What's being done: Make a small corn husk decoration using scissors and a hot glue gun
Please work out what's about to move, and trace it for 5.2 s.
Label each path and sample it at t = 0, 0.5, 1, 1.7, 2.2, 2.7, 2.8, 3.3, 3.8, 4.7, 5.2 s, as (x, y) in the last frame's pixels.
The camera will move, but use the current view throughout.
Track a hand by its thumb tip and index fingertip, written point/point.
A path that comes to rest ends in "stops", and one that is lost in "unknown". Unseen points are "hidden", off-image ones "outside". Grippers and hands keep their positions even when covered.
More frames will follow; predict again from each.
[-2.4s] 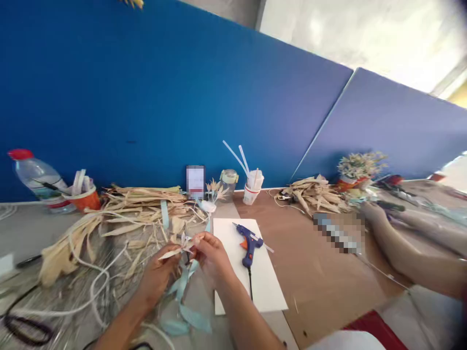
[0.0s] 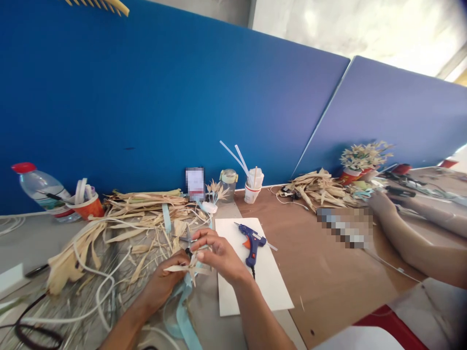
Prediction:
corn husk flower: (190, 268) (193, 276) (191, 260) (179, 247) (179, 251) (178, 248) (180, 249) (184, 252) (184, 256) (177, 248) (175, 244)
long light blue ribbon: (182, 307) (181, 313) (183, 309) (185, 290) (190, 296) (189, 294) (189, 294) (187, 293) (187, 294) (187, 292) (192, 289)
left hand: (189, 266)/(190, 272) (194, 271)/(192, 281) (189, 260)/(189, 263) (173, 254)/(177, 251) (176, 253)/(178, 253) (174, 251)/(177, 251) (175, 253)/(178, 251) (174, 258)/(182, 252) (177, 256)/(183, 252) (174, 251)/(176, 250) unknown
right hand: (198, 253)/(194, 249) (192, 255)/(195, 260) (208, 232)/(207, 239) (185, 251)/(185, 266) (178, 259)/(179, 274) (186, 252)/(182, 259) (186, 251)/(184, 261) (186, 257)/(184, 261) (185, 258)/(188, 264) (198, 241)/(190, 248) (186, 250)/(184, 245)

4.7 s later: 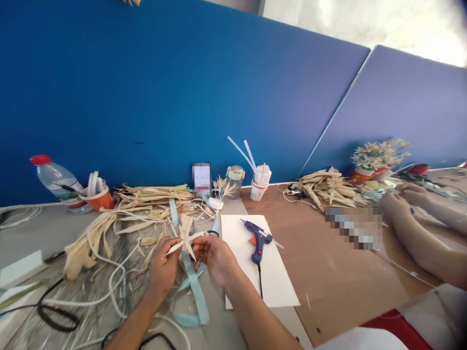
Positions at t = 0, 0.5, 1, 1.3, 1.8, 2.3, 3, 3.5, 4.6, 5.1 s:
corn husk flower: (185, 241) (183, 237) (181, 233) (182, 234) (187, 234) (188, 238) (195, 239) (195, 239) (182, 236) (181, 234)
long light blue ribbon: (194, 284) (199, 282) (209, 293) (209, 292) (210, 284) (209, 285) (205, 285) (204, 286) (197, 286) (205, 287)
right hand: (205, 235)/(197, 242) (193, 244)/(191, 239) (188, 253)/(189, 259) (189, 252)/(190, 258) (199, 239)/(197, 243) (194, 243)/(190, 244) (193, 243)/(192, 252) (192, 243)/(193, 253) (190, 244)/(186, 250) (186, 256)/(190, 258)

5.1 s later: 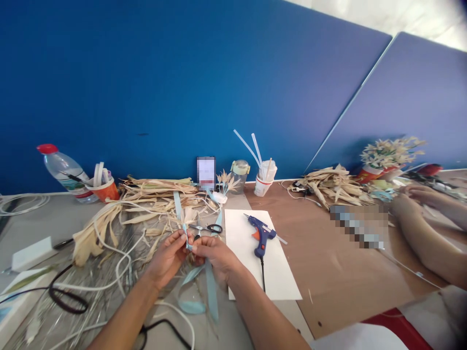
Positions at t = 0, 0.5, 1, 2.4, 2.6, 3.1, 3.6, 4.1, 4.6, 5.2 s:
corn husk flower: (186, 226) (187, 224) (191, 227) (187, 228) (187, 228) (186, 229) (185, 232) (188, 232) (184, 234) (182, 240)
long light blue ribbon: (209, 278) (213, 278) (217, 282) (217, 284) (216, 288) (214, 284) (215, 275) (217, 272) (214, 264) (217, 288)
left hand: (189, 235)/(191, 236) (191, 236)/(192, 238) (196, 240)/(196, 244) (194, 236)/(193, 243) (195, 236)/(192, 243) (196, 238)/(194, 246) (197, 240)/(193, 250) (198, 241)/(196, 248) (197, 243)/(194, 249) (195, 246)/(194, 251)
right hand: (191, 247)/(195, 250) (194, 242)/(200, 248) (202, 245)/(201, 245) (198, 247)/(196, 252) (196, 251)/(191, 254) (197, 240)/(200, 250) (205, 240)/(204, 240) (206, 240)/(202, 235) (207, 236)/(204, 231) (201, 252)/(207, 258)

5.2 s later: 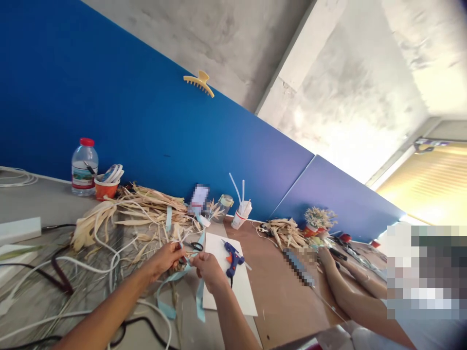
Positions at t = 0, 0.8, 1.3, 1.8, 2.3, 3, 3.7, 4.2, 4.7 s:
corn husk flower: (180, 243) (184, 248) (186, 252) (187, 246) (190, 244) (186, 240) stops
long light blue ribbon: (200, 289) (202, 292) (206, 300) (200, 303) (196, 298) (199, 292) (198, 293) (204, 272) (202, 270)
left hand: (191, 248)/(185, 255) (193, 257)/(189, 262) (194, 262)/(188, 268) (193, 258)/(187, 261) (197, 254)/(191, 259) (197, 251)/(191, 255) (194, 252)/(189, 252) stops
right hand: (191, 257)/(195, 263) (195, 262)/(199, 268) (199, 268)/(201, 272) (190, 268)/(188, 271) (195, 263)/(191, 267) (195, 259)/(196, 264) (196, 257)/(196, 263) (234, 251)/(228, 254) (232, 262)/(235, 271)

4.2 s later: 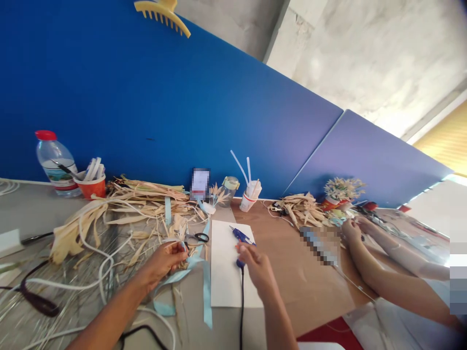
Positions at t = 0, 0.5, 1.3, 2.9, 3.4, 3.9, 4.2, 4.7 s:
corn husk flower: (181, 240) (181, 240) (175, 237) (167, 235) stops
long light blue ribbon: (207, 272) (203, 272) (196, 268) stops
blue hot glue gun: (242, 240) (243, 242) (242, 224) (205, 248) stops
left hand: (191, 253)/(185, 253) (191, 253)/(184, 254) (184, 247)/(178, 249) (177, 240)/(173, 244) stops
right hand: (240, 246)/(234, 247) (241, 251)/(245, 260) (247, 231)/(235, 229) (200, 256)/(200, 264) stops

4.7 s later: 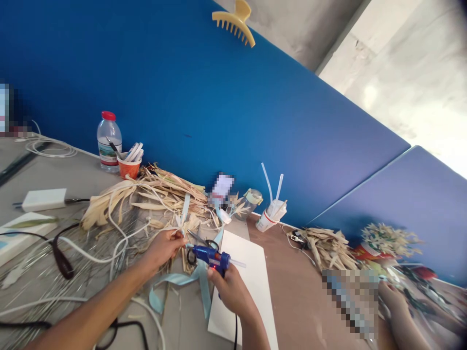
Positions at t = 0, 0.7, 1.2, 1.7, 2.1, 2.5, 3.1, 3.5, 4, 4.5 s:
corn husk flower: (181, 229) (181, 229) (182, 228) (186, 232) (188, 233) (191, 236) (191, 238) (189, 238) (185, 237) (191, 235)
long light blue ribbon: (201, 276) (201, 274) (201, 275) (202, 276) (201, 277) (194, 277) (196, 298) (197, 298) (191, 296) (184, 298)
blue hot glue gun: (212, 258) (241, 247) (248, 252) (240, 273) stops
left hand: (189, 239)/(185, 242) (189, 239)/(184, 242) (190, 239)/(185, 241) (193, 244)/(187, 245) (193, 246)/(188, 247) (193, 249)/(189, 250) (193, 251)/(189, 253) (193, 251)/(190, 252) (192, 249)/(188, 251) (197, 249)/(191, 248)
right hand: (210, 266)/(207, 270) (235, 250)/(232, 260) (243, 261)/(248, 257) (241, 267)/(232, 267) (201, 248)/(193, 254) (196, 253)/(198, 265) (197, 252)/(196, 263) (197, 256)/(195, 266) (195, 258)/(189, 260) (194, 260)/(187, 261)

